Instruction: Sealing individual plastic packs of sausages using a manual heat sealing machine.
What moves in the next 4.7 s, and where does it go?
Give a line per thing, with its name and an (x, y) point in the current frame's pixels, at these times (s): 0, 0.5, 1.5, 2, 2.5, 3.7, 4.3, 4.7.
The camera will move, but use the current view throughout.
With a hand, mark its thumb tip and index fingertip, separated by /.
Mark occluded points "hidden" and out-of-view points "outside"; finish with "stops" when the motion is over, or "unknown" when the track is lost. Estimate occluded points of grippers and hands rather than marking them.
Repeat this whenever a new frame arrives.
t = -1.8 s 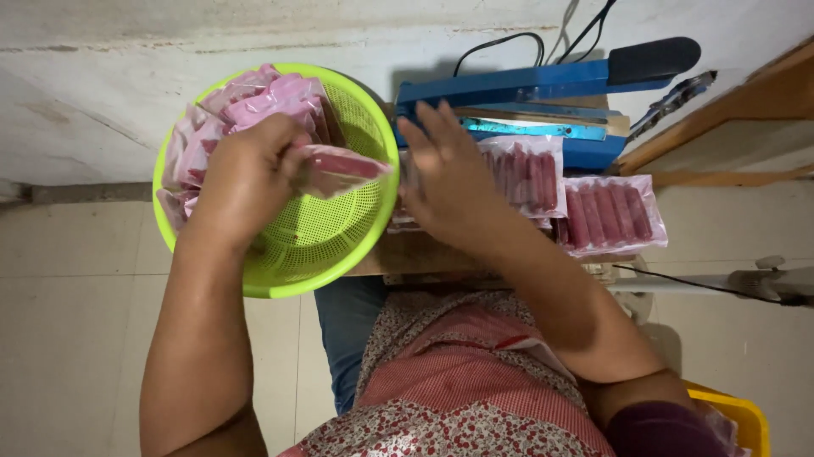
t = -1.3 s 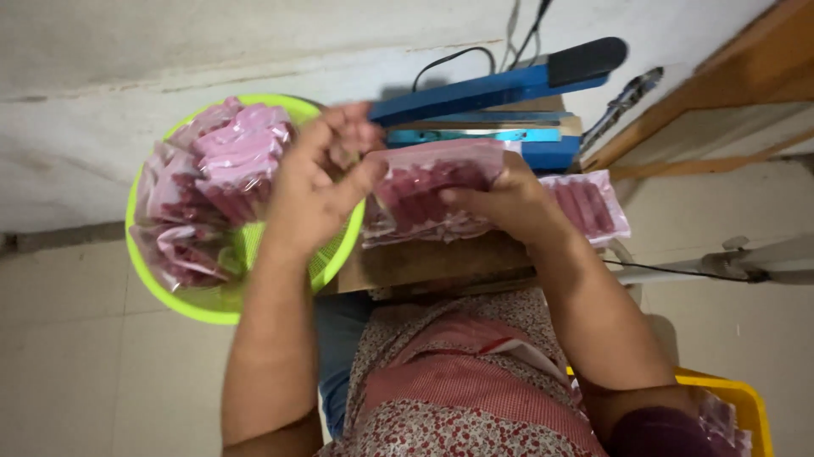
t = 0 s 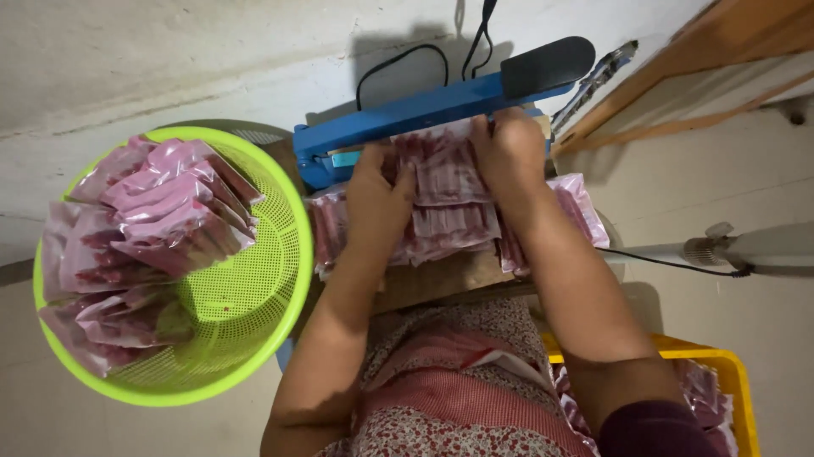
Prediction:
plastic pack of sausages: (441, 165) (439, 168) (439, 168) (439, 168) (439, 166) (325, 240) stops
plastic pack of sausages: hidden hidden hidden hidden hidden hidden (315, 258) (418, 247)
blue heat sealer with lever: (439, 107) (439, 107) (432, 129) (431, 124) (438, 104) stops
left hand: (412, 166)/(398, 154) (402, 189)/(394, 176) (407, 262)/(407, 249) (385, 322)/(387, 313) (263, 329)/(267, 323) (170, 235)/(163, 229) (270, 243)/(241, 224) (367, 236)/(360, 229)
right hand: (480, 118)/(489, 127) (597, 49)/(603, 46) (537, 61)/(518, 48) (538, 56)/(554, 39) (475, 159)/(516, 115) (368, 217)/(359, 184) (355, 205)/(347, 202) (461, 204)/(455, 203)

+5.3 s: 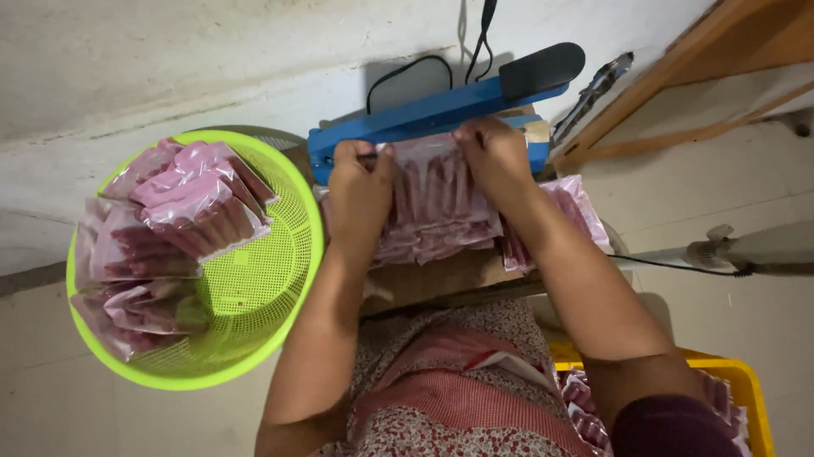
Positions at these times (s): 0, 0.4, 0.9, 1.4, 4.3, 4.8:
plastic pack of sausages: (435, 182) (442, 168) (439, 165) (447, 169) stops
left hand: (389, 151)/(371, 151) (407, 180)/(399, 173) (398, 184)/(393, 183) (417, 274)/(416, 265) (419, 350)/(420, 344) (424, 344)/(426, 339)
right hand: (456, 131)/(462, 137) (480, 123)/(488, 128) (479, 156)/(484, 137) (511, 32)/(525, 20) unknown

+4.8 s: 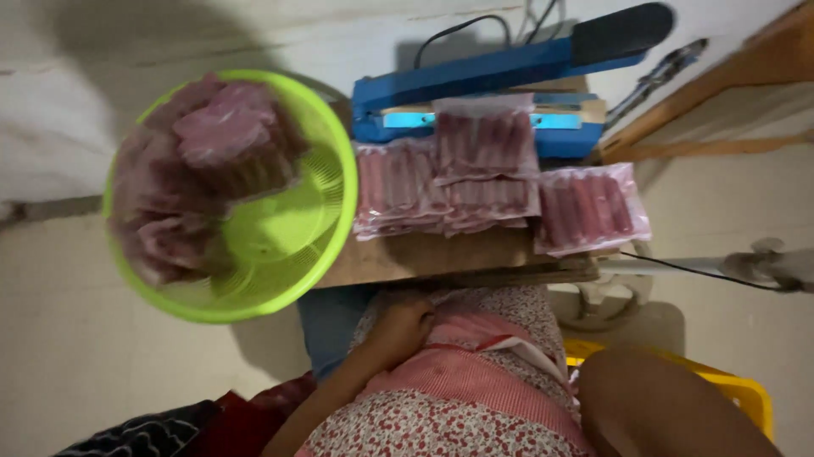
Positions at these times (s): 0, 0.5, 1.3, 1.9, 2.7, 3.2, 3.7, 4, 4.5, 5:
plastic pack of sausages: (485, 138) (485, 138) (485, 138) (490, 135) (586, 200) (573, 195) (571, 200) (601, 199) stops
left hand: (435, 314)/(437, 310) (441, 313)/(441, 309) (433, 312)/(436, 307) (432, 307)/(435, 300) (428, 314)/(435, 307) (357, 310)/(366, 289) (214, 152)/(206, 135) (219, 164)/(201, 136) (220, 170)/(211, 167) (340, 195)/(336, 183)

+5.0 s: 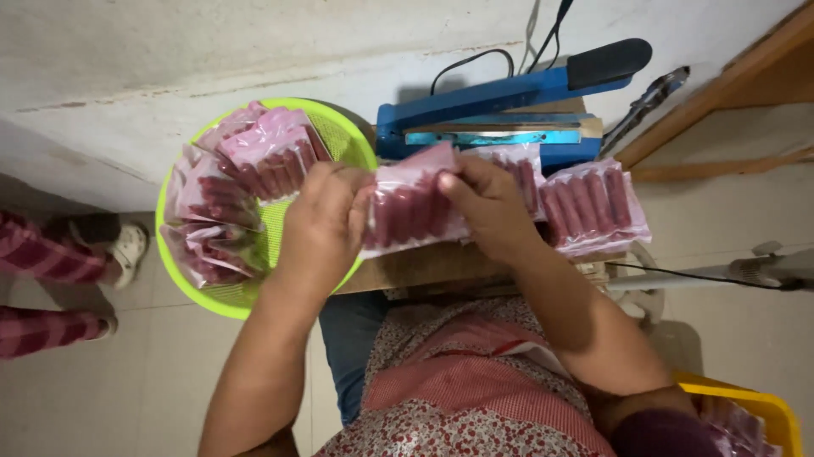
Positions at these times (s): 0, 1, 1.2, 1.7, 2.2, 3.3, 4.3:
plastic pack of sausages: (412, 199) (489, 189) (489, 158) (492, 152) (492, 149) (492, 156) (492, 156)
blue heat sealer with lever: (506, 93) (506, 93) (506, 93) (506, 93) (506, 93) (498, 109) (490, 116)
left hand: (370, 189)/(367, 178) (440, 131)/(431, 137) (461, 153)/(446, 141) (493, 191)/(474, 145) (485, 194)/(455, 138) (491, 280)/(497, 265) (491, 319)/(494, 308)
right hand: (446, 180)/(439, 167) (523, 149)/(527, 147) (522, 119)/(525, 123) (511, 142)/(528, 124) (487, 174)/(510, 131) (589, 46)/(596, 19) (578, 66)/(603, 45)

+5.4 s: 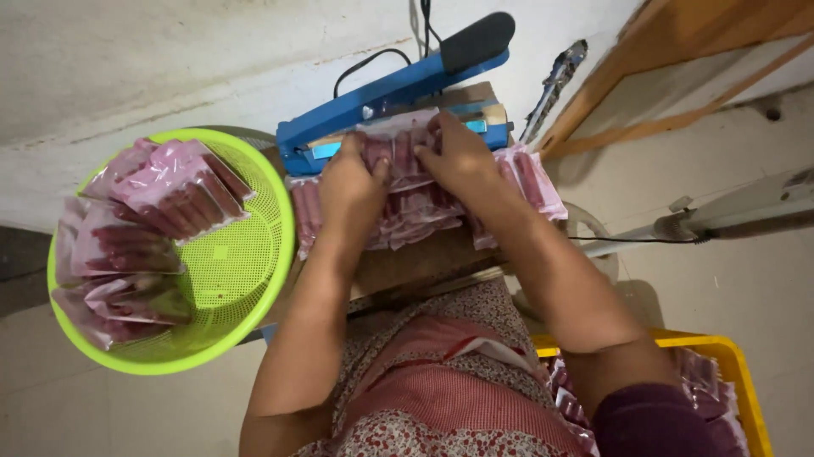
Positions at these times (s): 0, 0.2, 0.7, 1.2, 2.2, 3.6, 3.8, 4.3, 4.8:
plastic pack of sausages: (401, 152) (413, 149) (505, 180) (507, 196) hidden hidden hidden hidden hidden
stack of sausage packs: (524, 193) (524, 193) (524, 193) (509, 204) (675, 341) hidden hidden hidden hidden
stack of sausage packs: (308, 218) (308, 218) (308, 218) (308, 218) (308, 218) (308, 218) (308, 218) (308, 218) (351, 201)
left hand: (386, 163)/(365, 141) (393, 167)/(377, 134) (481, 239)/(464, 210) (485, 226)/(476, 210) (706, 395)/(689, 342) (434, 309)/(436, 285) (380, 292)/(364, 265) (334, 249)/(297, 235) (306, 204)/(320, 221)
right hand: (418, 152)/(429, 131) (429, 141)/(438, 124) (529, 176)/(544, 135) (531, 208)/(531, 177) (671, 356)/(667, 339) (538, 270)/(529, 250) (482, 204)/(482, 188) (411, 265)/(405, 251) (388, 258)/(390, 241)

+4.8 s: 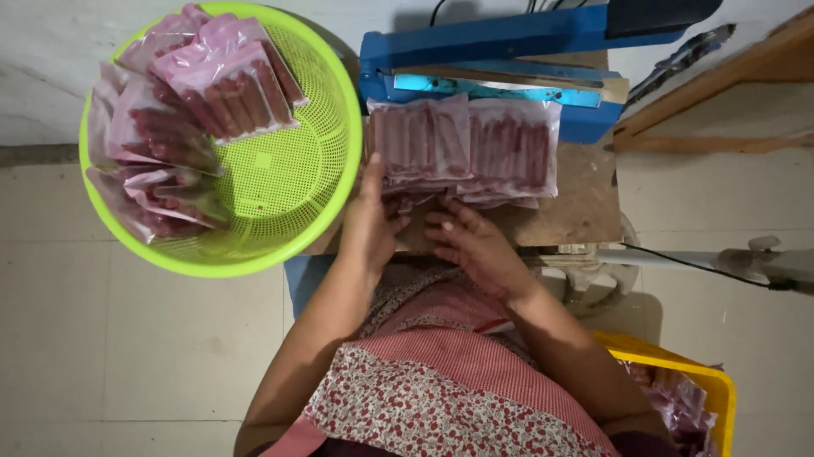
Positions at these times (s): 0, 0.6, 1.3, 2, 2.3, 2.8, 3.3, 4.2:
stack of sausage packs: (420, 150) (405, 184) (400, 227) (496, 269) (617, 334) outside outside hidden
left hand: (378, 141)/(376, 162) (378, 194)/(370, 198) (362, 231)/(359, 216) (444, 324)/(434, 251) (592, 380)/(609, 317) (522, 321)/(532, 301) (514, 318)/(518, 301) (481, 312)/(481, 292)
right hand: (442, 221)/(442, 201) (451, 241)/(460, 208) (410, 246)/(439, 195) (503, 316)/(492, 282) (594, 352)/(568, 324) outside outside (579, 445)/(592, 444)

